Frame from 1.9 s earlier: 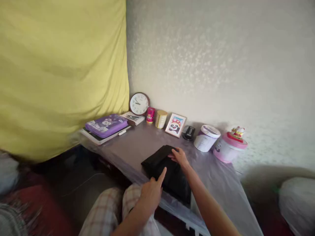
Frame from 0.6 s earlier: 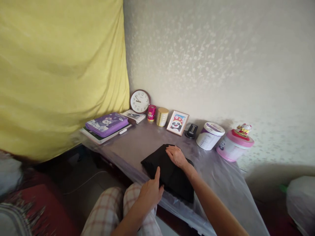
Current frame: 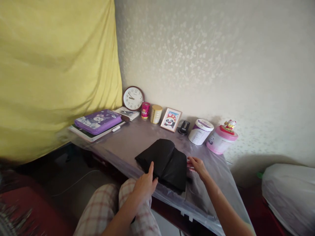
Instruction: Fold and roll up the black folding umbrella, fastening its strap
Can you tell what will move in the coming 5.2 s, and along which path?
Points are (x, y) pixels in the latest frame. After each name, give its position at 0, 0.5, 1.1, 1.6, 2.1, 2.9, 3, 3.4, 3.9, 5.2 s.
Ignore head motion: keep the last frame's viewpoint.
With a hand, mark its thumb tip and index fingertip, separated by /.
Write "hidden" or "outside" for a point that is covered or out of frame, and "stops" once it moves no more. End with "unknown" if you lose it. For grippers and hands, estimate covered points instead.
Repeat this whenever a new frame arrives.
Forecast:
black folding umbrella: (163, 163) (164, 163) (162, 163) (161, 163) (160, 163) (171, 165) (180, 167) (182, 170) (167, 167) (168, 167)
left hand: (155, 177)/(152, 162) (155, 177)/(151, 163) (155, 177)/(151, 163) (155, 177)/(151, 165) (155, 178)/(149, 160) (158, 179)/(155, 161) (161, 181)/(157, 162) (159, 178)/(158, 164) (152, 178)/(150, 166) (157, 182)/(153, 166)
right hand: (188, 157)/(187, 160) (183, 155)/(183, 162) (175, 144)/(177, 149) (167, 144)/(166, 143) (157, 156)/(153, 156) (188, 143)/(184, 144) unknown

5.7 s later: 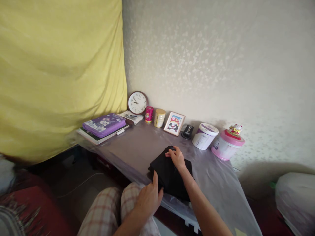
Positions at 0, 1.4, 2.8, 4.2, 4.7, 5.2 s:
right hand: (169, 149)/(171, 146) (171, 152)/(168, 151) (187, 169)/(186, 170) (171, 154)/(170, 153) (166, 161)/(163, 156) (168, 158)/(165, 155)

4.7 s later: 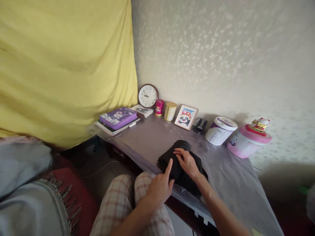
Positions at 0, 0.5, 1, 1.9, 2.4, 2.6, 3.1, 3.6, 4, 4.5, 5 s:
right hand: (178, 155)/(174, 150) (180, 152)/(176, 149) (178, 158)/(173, 154) (202, 159)/(202, 162) (196, 158)/(199, 166) (197, 158)/(198, 165) (187, 147)/(188, 152) (183, 151)/(181, 145) (175, 156)/(173, 148) (182, 171)/(178, 167) (175, 164)/(168, 161)

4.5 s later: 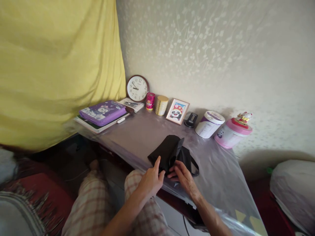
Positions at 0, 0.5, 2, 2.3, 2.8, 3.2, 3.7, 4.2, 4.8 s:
right hand: (175, 166)/(171, 162) (169, 159)/(161, 157) (185, 143)/(182, 140) (195, 153)/(191, 151) (193, 153)/(191, 150) (191, 153)/(189, 154) (189, 155)/(187, 156) (188, 155)/(187, 159) (187, 146)/(184, 146)

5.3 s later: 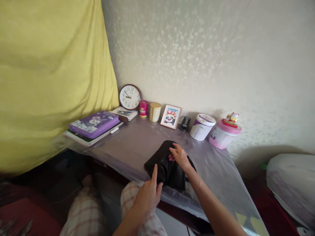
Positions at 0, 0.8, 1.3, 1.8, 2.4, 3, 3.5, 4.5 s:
left hand: (159, 182)/(154, 166) (160, 183)/(159, 168) (159, 182)/(158, 167) (159, 181)/(157, 167) (160, 180)/(157, 167) (160, 178)/(155, 165) (158, 174)/(152, 164) (156, 173)/(150, 165)
right hand: (170, 148)/(171, 144) (167, 163)/(162, 161) (169, 148)/(166, 145) unknown

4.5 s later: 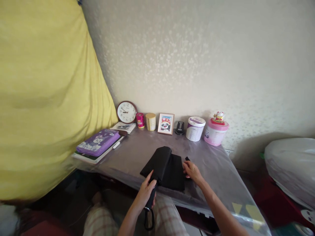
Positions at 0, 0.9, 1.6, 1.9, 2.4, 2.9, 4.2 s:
left hand: (156, 178)/(151, 171) (156, 179)/(150, 172) (158, 182)/(155, 172) (158, 182)/(154, 171) (159, 184)/(151, 171) stops
right hand: (183, 163)/(182, 164) (179, 161)/(178, 164) (170, 154)/(169, 155) (166, 154)/(164, 153) (158, 169)/(156, 169) (165, 169)/(159, 166) unknown

